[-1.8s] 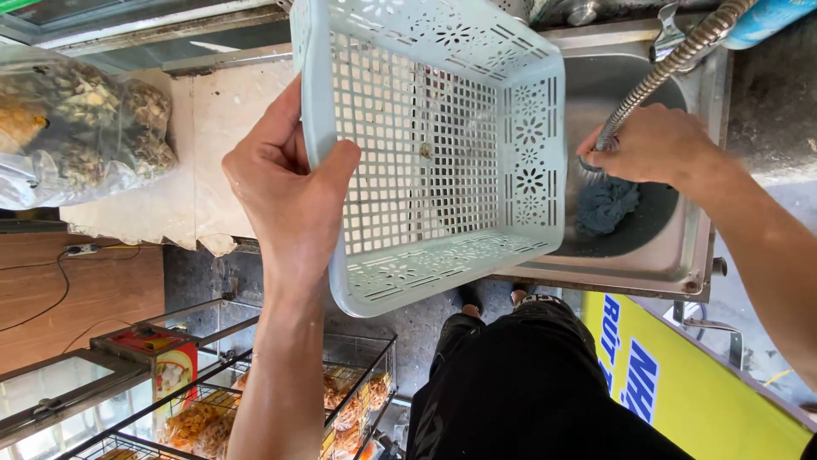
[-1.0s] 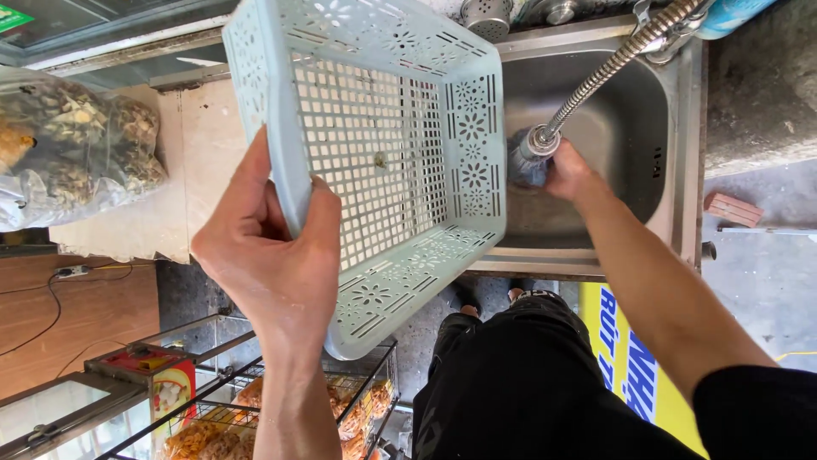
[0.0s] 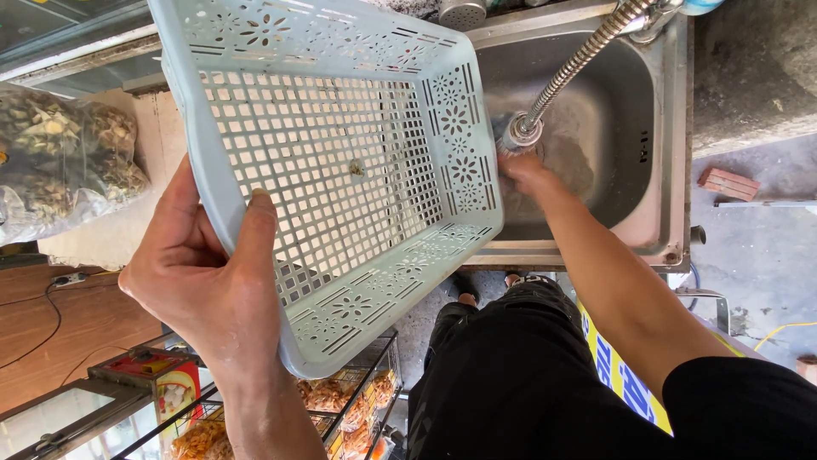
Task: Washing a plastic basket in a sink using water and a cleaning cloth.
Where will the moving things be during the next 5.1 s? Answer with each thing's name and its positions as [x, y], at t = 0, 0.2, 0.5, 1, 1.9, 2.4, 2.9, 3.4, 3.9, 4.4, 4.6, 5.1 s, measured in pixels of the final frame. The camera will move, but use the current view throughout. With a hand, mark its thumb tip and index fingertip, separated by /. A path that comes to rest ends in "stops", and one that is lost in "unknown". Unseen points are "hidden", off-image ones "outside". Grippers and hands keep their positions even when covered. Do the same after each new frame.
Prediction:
light blue plastic basket: [338, 169] [338, 169] [338, 172] [332, 174] [425, 161] [429, 147] [439, 147] [447, 147] [442, 148] [444, 146] [441, 142] [434, 148]
blue cleaning cloth: [500, 151] [502, 151] [503, 157] [498, 150] [512, 170] [380, 112] [367, 96] [388, 97] [498, 137] [491, 118] [511, 174] [493, 148]
left hand: [259, 199]/[202, 136] [258, 202]/[200, 142] [256, 196]/[197, 140] [246, 200]/[188, 146] [340, 170]/[313, 125] [354, 146]/[335, 106] [360, 139]/[349, 105] [365, 146]/[352, 107] [366, 141]/[347, 102] [366, 138]/[348, 102] [369, 133]/[342, 98] [493, 146]/[486, 162]
right hand: [487, 149]/[488, 154] [511, 114]/[488, 122] [510, 123]/[493, 126] [492, 125]/[491, 123] [498, 185]/[501, 168] [386, 145]/[380, 122] [366, 126]/[358, 107] [378, 139]/[369, 112] [488, 162]/[494, 154] [478, 129]/[491, 109] [510, 132]/[512, 123] [516, 123]/[506, 128]

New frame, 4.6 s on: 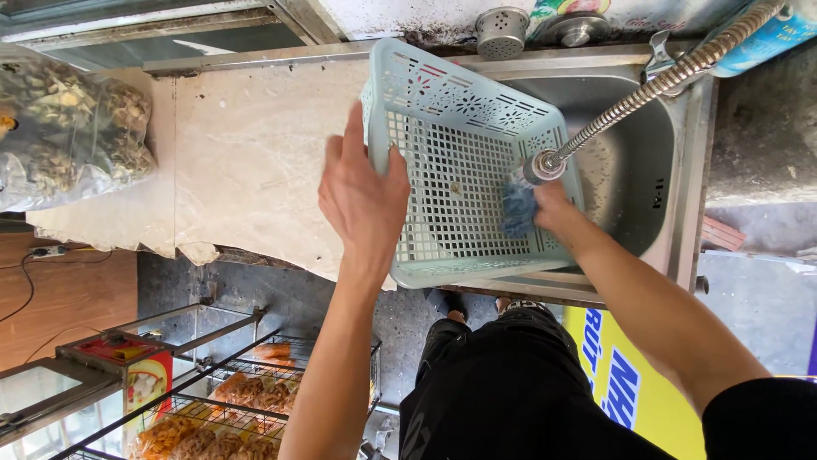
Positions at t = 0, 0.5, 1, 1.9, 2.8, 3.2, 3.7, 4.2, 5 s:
blue cleaning cloth: [518, 207] [504, 179] [544, 180] [483, 168] [479, 171] [606, 156] [519, 99] [325, 100] [325, 100]
flexible chrome faucet hose with spray head: [597, 128] [597, 128] [596, 143] [516, 182] stops
chrome faucet lever: [659, 54] [659, 54] [659, 54] [659, 54] [659, 54] [659, 54] [659, 54] [659, 54] [680, 62]
left hand: [396, 159]/[373, 122] [506, 180]/[496, 193] [526, 165]/[544, 152] [451, 174]/[466, 161] [438, 188]/[429, 180] [471, 167]/[477, 155] [447, 146]/[437, 142] [397, 228]/[399, 185] [401, 226]/[397, 220]
right hand: [522, 167]/[525, 159] [530, 159]/[518, 163] [562, 198]/[544, 164] [490, 156]/[486, 134] [462, 166]/[456, 151] [569, 134]/[571, 151] [430, 138]/[461, 119] [369, 50]/[384, 44] [738, 54]/[755, 32]

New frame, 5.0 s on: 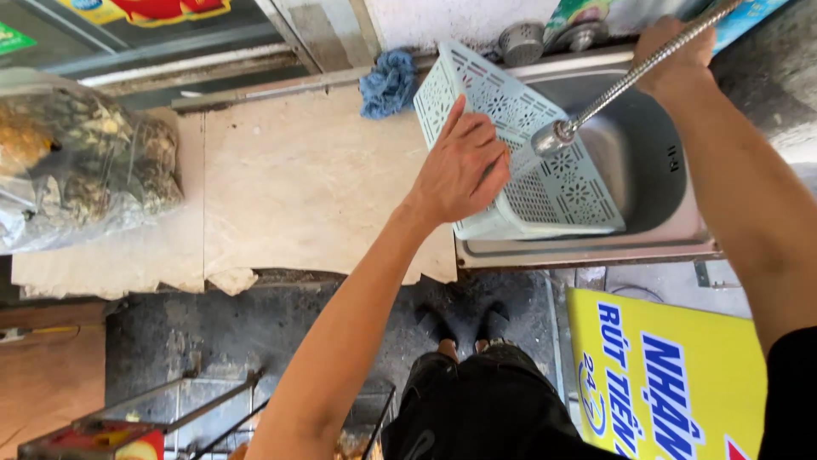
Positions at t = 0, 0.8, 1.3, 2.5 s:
light blue plastic basket: [517, 156] [540, 177] [391, 159] [205, 163]
flexible chrome faucet hose with spray head: [610, 95] [670, 110] [644, 130] [644, 130]
chrome faucet lever: [674, 36] [738, 80] hidden hidden
left hand: [504, 163]/[495, 162] [601, 139]/[577, 132] [158, 178]/[182, 206] outside
right hand: [708, 32]/[719, 13] [649, 136]/[654, 135] [564, 229]/[567, 218] [216, 269]/[195, 231]

